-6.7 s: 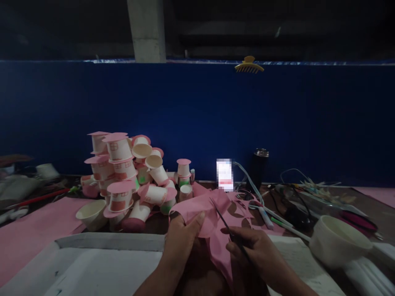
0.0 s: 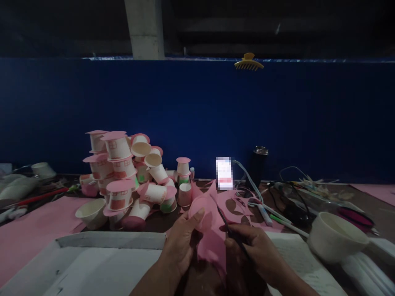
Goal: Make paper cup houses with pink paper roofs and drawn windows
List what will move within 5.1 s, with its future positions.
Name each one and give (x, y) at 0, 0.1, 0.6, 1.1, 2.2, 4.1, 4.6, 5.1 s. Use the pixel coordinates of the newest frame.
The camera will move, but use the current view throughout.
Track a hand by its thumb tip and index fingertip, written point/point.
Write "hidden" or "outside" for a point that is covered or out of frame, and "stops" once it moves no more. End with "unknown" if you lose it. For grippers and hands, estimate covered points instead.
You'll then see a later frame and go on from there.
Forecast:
pink paper sheet: (212, 238) (212, 239) (212, 239) (212, 237) (216, 239) (215, 224) (214, 233) (214, 236)
left hand: (205, 209)/(206, 208) (206, 212)/(205, 213) (208, 217)/(206, 219) (203, 213)/(201, 211) (207, 217)/(208, 214) (199, 208)/(202, 207) (205, 211)/(203, 208) (206, 213)/(205, 210)

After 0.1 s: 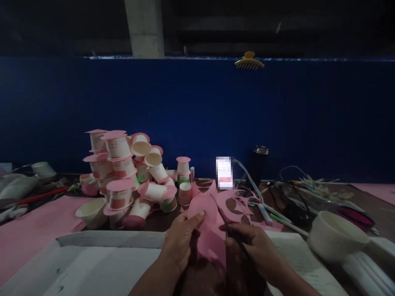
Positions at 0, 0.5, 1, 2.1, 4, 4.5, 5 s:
pink paper sheet: (212, 238) (212, 238) (212, 237) (216, 239) (215, 223) (214, 233) (214, 236)

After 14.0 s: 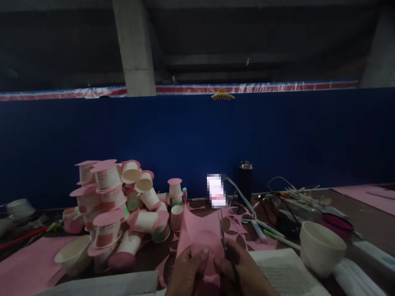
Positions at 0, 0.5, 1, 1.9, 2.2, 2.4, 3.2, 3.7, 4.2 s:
dark scissors: (224, 243) (214, 248) stops
pink paper sheet: (199, 229) (197, 256) (198, 258) stops
pink paper circle: (207, 251) (190, 237) (192, 238) (193, 239) stops
left hand: (207, 246)/(209, 248) (191, 231)/(194, 235) (194, 234)/(193, 240) (194, 234)/(194, 240) unknown
right hand: (217, 258)/(215, 249) (210, 263)/(204, 259) (208, 264)/(204, 260) (208, 265)/(205, 257) stops

